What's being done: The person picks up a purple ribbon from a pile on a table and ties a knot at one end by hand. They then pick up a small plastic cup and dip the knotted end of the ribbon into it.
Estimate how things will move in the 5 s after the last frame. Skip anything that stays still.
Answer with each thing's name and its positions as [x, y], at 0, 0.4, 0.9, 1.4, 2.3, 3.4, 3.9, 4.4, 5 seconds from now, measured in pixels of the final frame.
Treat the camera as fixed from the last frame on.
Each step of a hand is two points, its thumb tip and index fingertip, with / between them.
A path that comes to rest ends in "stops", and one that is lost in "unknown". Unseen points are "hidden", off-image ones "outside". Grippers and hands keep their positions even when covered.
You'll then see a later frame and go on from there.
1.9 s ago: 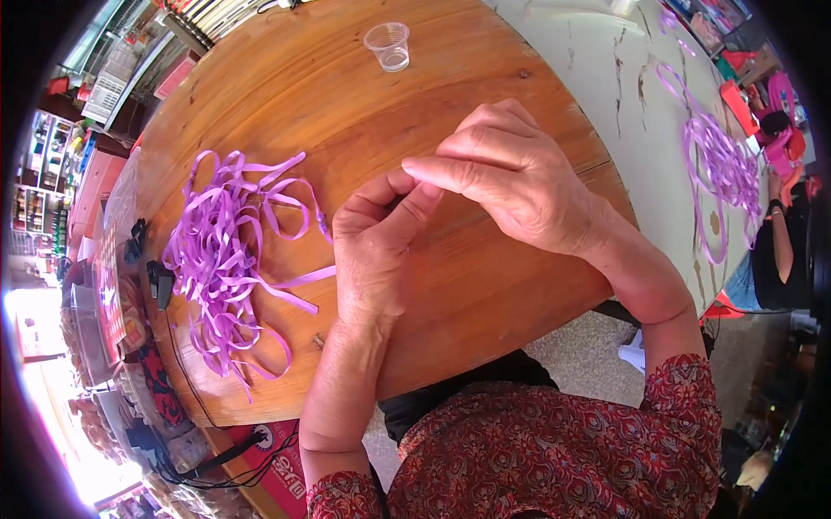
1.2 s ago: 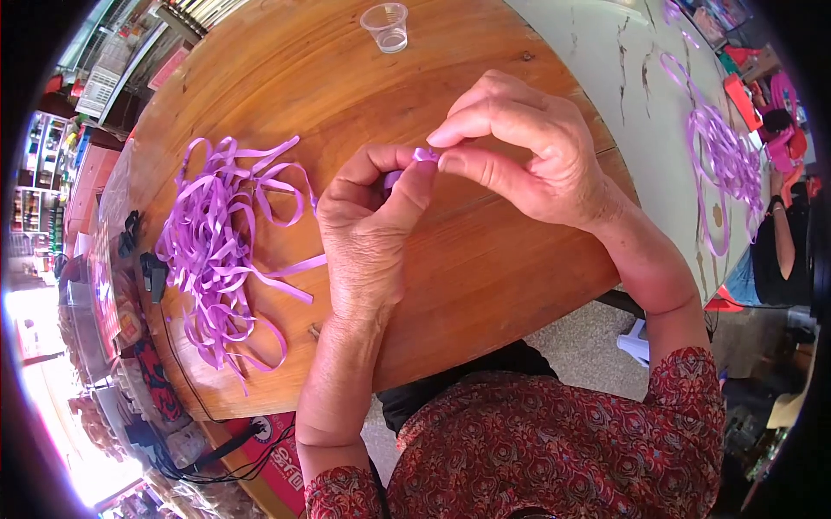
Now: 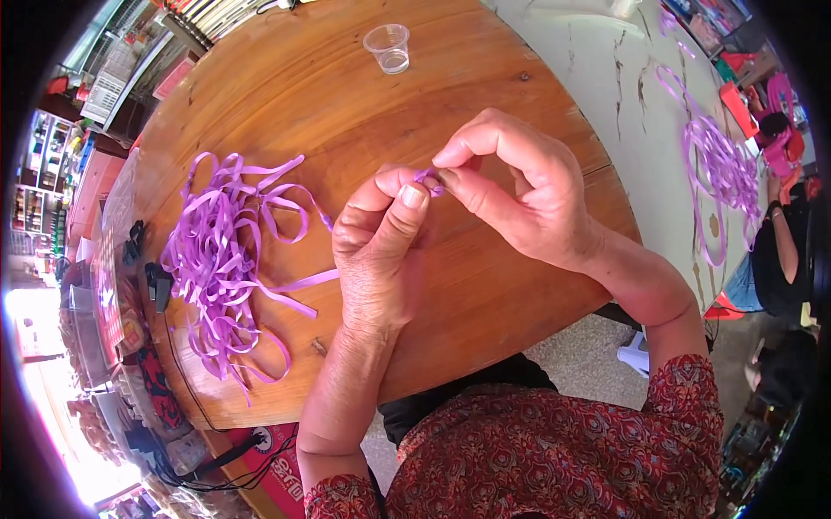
purple ribbon: [428, 180] [430, 179] [432, 176] [428, 177] [463, 189] [425, 177] [427, 187] [423, 191] [443, 186]
left hand: [414, 190]/[418, 178] [419, 186]/[427, 170] [422, 186]/[432, 178] [409, 185]/[426, 174] [435, 193]/[435, 177] [407, 182]/[390, 145] [404, 186]/[385, 152] [411, 192]/[398, 160] [423, 196]/[420, 178]
right hand: [454, 173]/[448, 158] [457, 187]/[445, 172] [460, 175]/[457, 168] [452, 185]/[454, 167] [478, 175]/[475, 165] [462, 217]/[434, 173] [466, 197]/[451, 177] [494, 157]/[471, 118] [499, 188]/[487, 175]

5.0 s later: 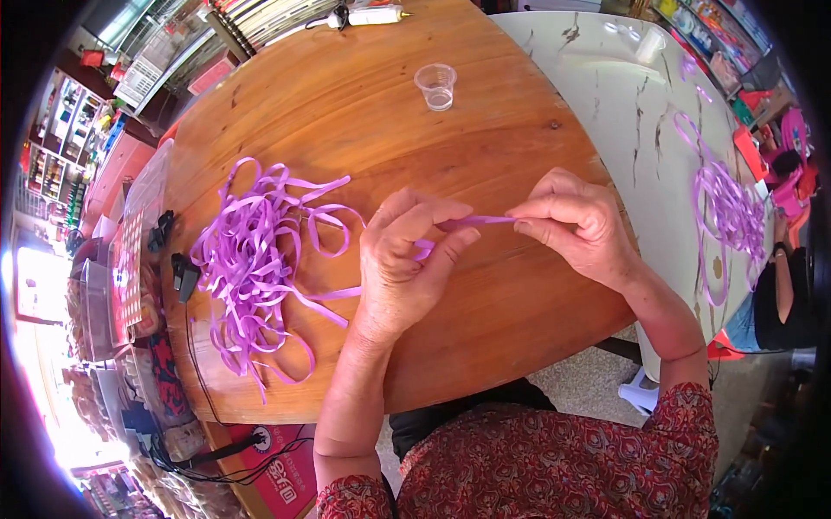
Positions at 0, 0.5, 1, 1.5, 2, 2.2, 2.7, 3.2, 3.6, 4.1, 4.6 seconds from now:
purple ribbon: [478, 221] [481, 225] [462, 209] [469, 196] [473, 211] [474, 212] [471, 225] [478, 223] [474, 217] [480, 217] [474, 224]
left hand: [460, 228]/[461, 212] [454, 219]/[452, 212] [463, 214]/[460, 201] [471, 213]/[470, 198] [462, 214]/[468, 211] [464, 219]/[470, 216] [470, 220]/[472, 218] [478, 222]/[476, 224] [473, 221]/[471, 218] [477, 229]/[474, 220] [462, 229]/[473, 225]
right hand: [525, 226]/[516, 214] [521, 244]/[518, 237] [487, 229]/[466, 206] [488, 211]/[472, 193] [488, 222]/[477, 197] [494, 226]/[476, 196] [493, 226]/[479, 213] [500, 217]/[490, 186] [492, 226]/[496, 206] [498, 217]/[496, 214] [492, 229]/[487, 226]

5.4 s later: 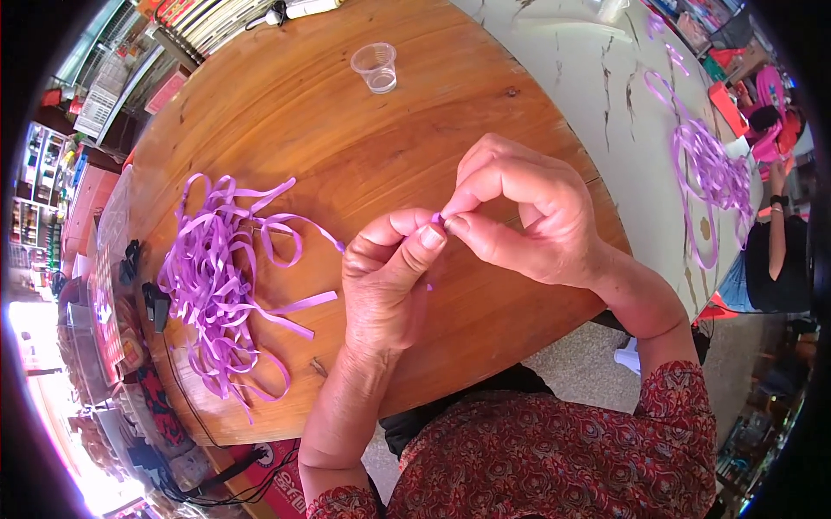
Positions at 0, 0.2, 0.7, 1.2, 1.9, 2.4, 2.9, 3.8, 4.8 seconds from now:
purple ribbon: [436, 221] [442, 219] [442, 218] [400, 243] [409, 208] [417, 223] [413, 215] [407, 306] [442, 248]
left hand: [432, 231]/[433, 215] [437, 233]/[431, 214] [426, 232]/[423, 220] [432, 227]/[431, 220] [394, 217]/[394, 210] [421, 230]/[423, 224] [397, 245]/[396, 233] [410, 309]/[395, 292] [215, 365]/[214, 367]
right hand: [461, 219]/[463, 211] [468, 211]/[470, 206] [472, 199]/[469, 193] [458, 248]/[436, 210] [464, 214]/[447, 171] [472, 198]/[467, 175] [686, 71]/[675, 56] [445, 302]/[431, 297] [685, 140]/[679, 122]

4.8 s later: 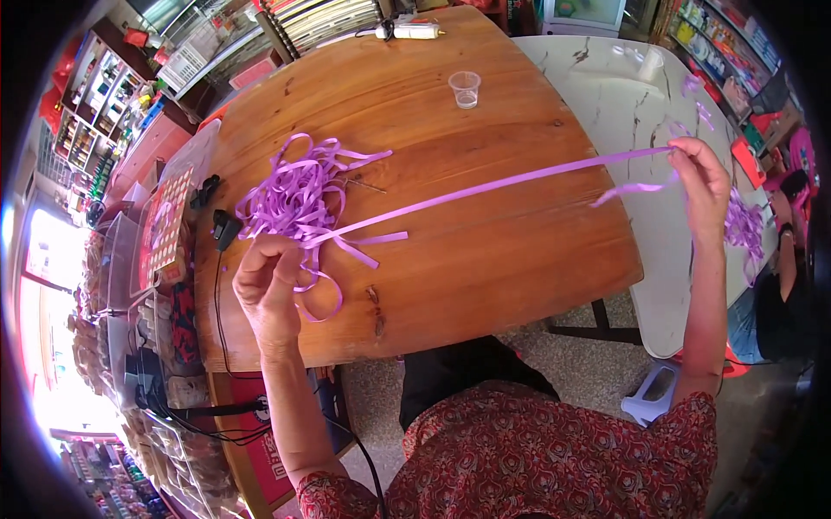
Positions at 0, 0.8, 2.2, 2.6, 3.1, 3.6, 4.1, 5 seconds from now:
purple ribbon: [500, 184] [519, 221] [484, 261] [471, 259] [476, 277] [535, 204] [497, 300] [496, 286]
left hand: [297, 251]/[296, 251] [238, 253]/[251, 242] [461, 239]/[460, 227] [448, 238]/[448, 225] [454, 230]/[461, 223] [459, 232]/[463, 220] [475, 252]/[482, 238] [477, 249]/[476, 222]
right hand: [675, 156]/[671, 143] [725, 170]/[719, 153] [492, 232]/[487, 213] [481, 226]/[477, 212] [482, 230]/[460, 203] [474, 266]/[480, 239] [500, 237]/[495, 221] [495, 250]/[491, 229]

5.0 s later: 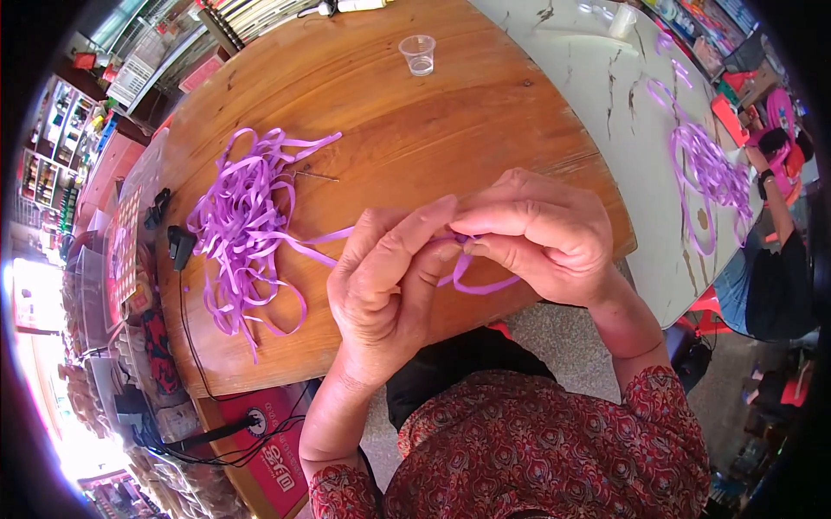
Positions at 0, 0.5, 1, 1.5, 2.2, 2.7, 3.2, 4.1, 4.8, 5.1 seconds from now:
purple ribbon: [478, 288] [481, 270] [492, 283] [497, 281] [494, 285] [499, 282] [502, 282] [510, 296] [556, 279] [551, 303]
left hand: [449, 242]/[446, 210] [424, 252]/[415, 237] [439, 252]/[429, 237] [449, 256]/[441, 238] [443, 268]/[444, 248] [458, 267]/[449, 254] [467, 271]/[460, 251] [468, 274]/[462, 258] [545, 294]/[532, 270] [534, 322]/[541, 303]
right hand: [473, 242]/[466, 219] [503, 214]/[479, 179] [468, 245]/[464, 220] [468, 248]/[466, 233] [466, 255]/[466, 242] [468, 265]/[466, 247] [480, 278]/[468, 237] [481, 290]/[456, 240] [562, 290]/[559, 258] [569, 327]/[572, 308]

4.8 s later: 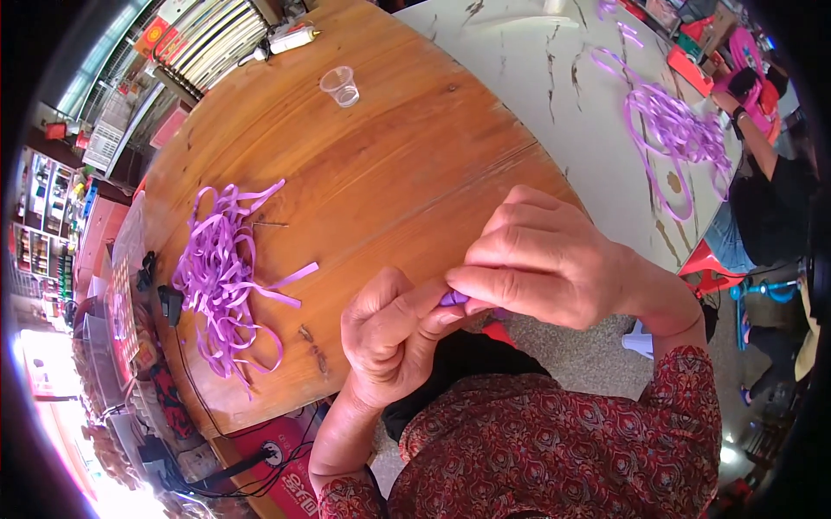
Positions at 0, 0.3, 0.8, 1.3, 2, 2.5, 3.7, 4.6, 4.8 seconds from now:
purple ribbon: [457, 298] [465, 320] [456, 313] [606, 114] [624, 133] hidden hidden hidden hidden
purple ribbon: hidden hidden hidden hidden hidden hidden [219, 202] [368, 189] [388, 194]
left hand: [466, 309]/[449, 288] [467, 335]/[463, 319] [448, 309]/[426, 264] [400, 240]/[390, 204] [418, 230]/[413, 209] [434, 241]/[434, 223] [447, 243]/[453, 220] [407, 224]/[391, 198] [401, 206]/[354, 157]
right hand: [484, 303]/[463, 276] [497, 338]/[492, 321] [460, 292]/[457, 280] [675, 70]/[670, 58] [425, 213]/[418, 196] [276, 235]/[274, 227] [230, 198]/[237, 191] outside outside

